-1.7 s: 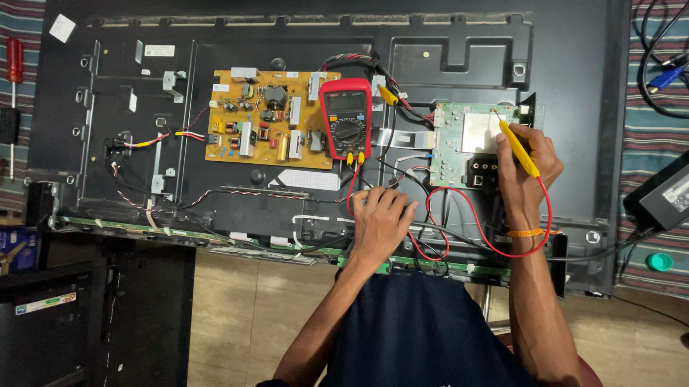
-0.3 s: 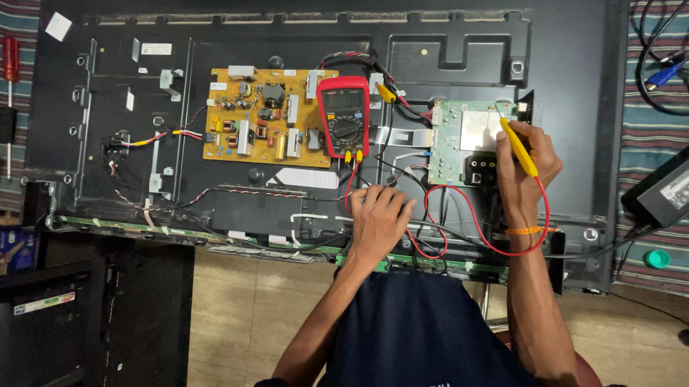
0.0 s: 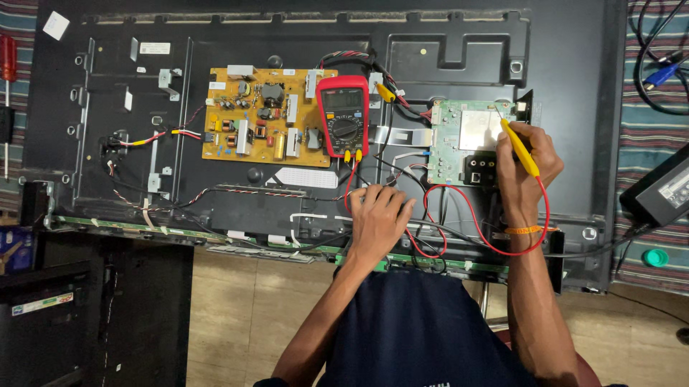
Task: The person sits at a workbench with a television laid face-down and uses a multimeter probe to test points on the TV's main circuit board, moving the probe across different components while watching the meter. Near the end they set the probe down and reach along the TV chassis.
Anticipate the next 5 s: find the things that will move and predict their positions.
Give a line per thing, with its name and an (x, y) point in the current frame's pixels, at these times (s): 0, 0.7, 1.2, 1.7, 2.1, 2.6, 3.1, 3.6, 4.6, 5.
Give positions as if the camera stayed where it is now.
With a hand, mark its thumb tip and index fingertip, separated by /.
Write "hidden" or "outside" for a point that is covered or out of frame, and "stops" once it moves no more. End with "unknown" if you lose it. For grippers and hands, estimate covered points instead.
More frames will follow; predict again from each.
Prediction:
yellow multimeter probe with red lead: (520, 148) (514, 146) (516, 147) (522, 148) (522, 149) (534, 152) (536, 155) (532, 154) hidden hidden
left hand: (413, 203)/(404, 196) (412, 203)/(404, 196) (412, 202)/(404, 196) (412, 202)/(403, 196) (413, 202)/(404, 196) (414, 205)/(406, 200) (412, 207)/(404, 202) (406, 202)/(402, 196) (353, 326)/(361, 308) (332, 338)/(327, 321)
right hand: (504, 135)/(513, 127) (499, 134)/(509, 123) (501, 135)/(509, 124) (507, 132)/(516, 124) (509, 133)/(519, 122) (525, 136)/(533, 122) (527, 136)/(531, 125) (524, 142)/(524, 129) unknown

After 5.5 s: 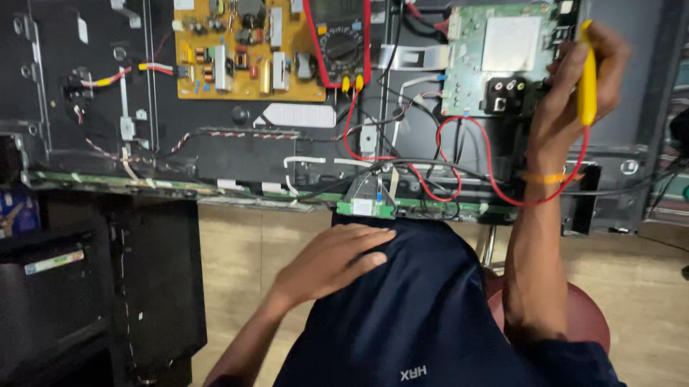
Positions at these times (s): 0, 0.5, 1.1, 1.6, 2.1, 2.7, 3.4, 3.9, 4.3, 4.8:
yellow multimeter probe with red lead: (587, 75) (517, 172) (497, 152) (486, 153) (481, 153) (480, 154) (490, 153) (492, 154) (511, 154) (522, 154)
left hand: (378, 261)/(382, 235) (411, 225)/(410, 197) (411, 208)/(408, 179) (412, 207)/(408, 186) (411, 206)/(407, 185) (409, 207)/(405, 188) (409, 208)/(406, 188) (410, 209)/(404, 189) (411, 209)/(406, 190) (414, 210)/(412, 189)
right hand: (580, 50)/(584, 34) (499, 138)/(509, 128) (481, 120)/(491, 111) (471, 119)/(481, 109) (465, 118)/(473, 111) (465, 120)/(473, 115) (468, 118)/(478, 113) (469, 119)/(479, 114) (485, 117)/(492, 109) (509, 118)/(517, 105)

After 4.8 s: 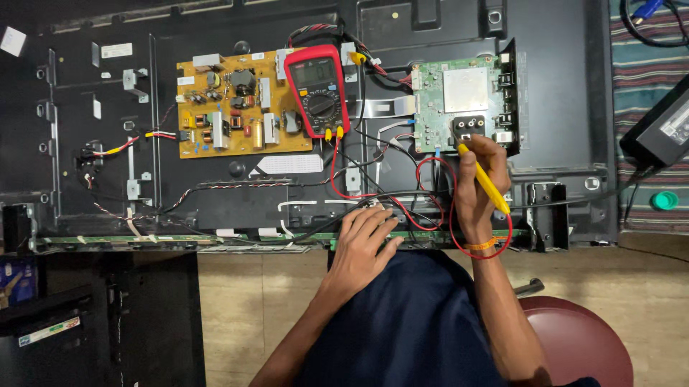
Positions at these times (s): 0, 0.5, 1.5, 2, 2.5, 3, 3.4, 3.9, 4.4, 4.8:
yellow multimeter probe with red lead: (486, 181) (478, 189) (428, 206) stops
left hand: (399, 240)/(394, 221) (407, 240)/(403, 221) (270, 264)/(262, 257) (265, 258)/(242, 259) (267, 261)/(243, 259) (267, 256)/(246, 254) stops
right hand: (468, 151)/(474, 140) (451, 160)/(451, 156) (403, 192)/(406, 187) (405, 192)/(408, 187) (404, 196)/(407, 190) (405, 195)/(408, 189) (405, 193)/(409, 187) (397, 192)/(399, 185) (395, 192)/(397, 183) (396, 189)/(398, 179)

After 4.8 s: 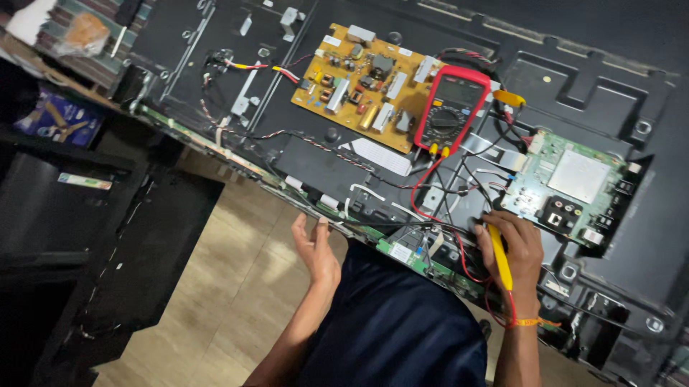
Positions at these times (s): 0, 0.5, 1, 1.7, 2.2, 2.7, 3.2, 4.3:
yellow multimeter probe with red lead: (501, 256) (504, 257) (506, 256) (532, 266) (515, 258) (516, 257) (524, 260) (527, 263)
right hand: (479, 227)/(487, 220) (482, 226)/(490, 218) (483, 229)/(492, 218) (525, 235)/(533, 236) (492, 231)/(499, 229) (502, 229)/(503, 225) (512, 229)/(506, 222) (518, 233)/(516, 227)

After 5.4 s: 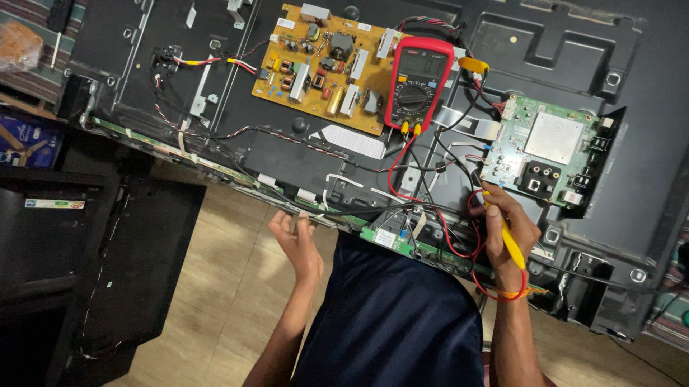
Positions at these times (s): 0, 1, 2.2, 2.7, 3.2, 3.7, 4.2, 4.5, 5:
yellow multimeter probe with red lead: (508, 235) (547, 224) (552, 239) (560, 232) (544, 245) (547, 224) (548, 190) (542, 186) (541, 185)
right hand: (494, 204)/(488, 197) (492, 201)/(507, 205) (501, 203)/(518, 206) (511, 207)/(515, 203) (515, 207)/(508, 204) (518, 191)/(523, 192) (526, 166)/(537, 160) (521, 163)/(532, 158) (518, 159)/(527, 155)

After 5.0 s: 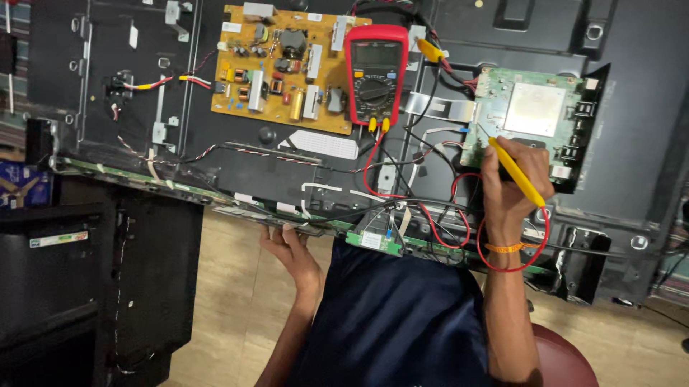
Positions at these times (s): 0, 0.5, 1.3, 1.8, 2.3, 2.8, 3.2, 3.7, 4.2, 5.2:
yellow multimeter probe with red lead: (518, 173) (527, 171) (534, 145) (531, 148) (536, 162) (523, 184) (529, 171) (525, 166) (518, 165) (511, 173)
left hand: (287, 228)/(265, 219) (286, 228)/(267, 220) (288, 227)/(269, 220) (286, 228)/(265, 221) (287, 228)/(267, 220) (289, 222)/(269, 217) (294, 214)/(277, 211) (294, 212)/(279, 210) (295, 210)/(279, 211) (286, 224)/(269, 218)
right hand: (491, 147)/(500, 141) (500, 145)/(510, 139) (503, 125)/(513, 119) (501, 127)/(510, 119) (510, 134)/(519, 125) (505, 148)/(518, 140) (506, 136)/(518, 134) (499, 132)/(508, 131) (492, 135)/(503, 129) (486, 147)/(492, 149)

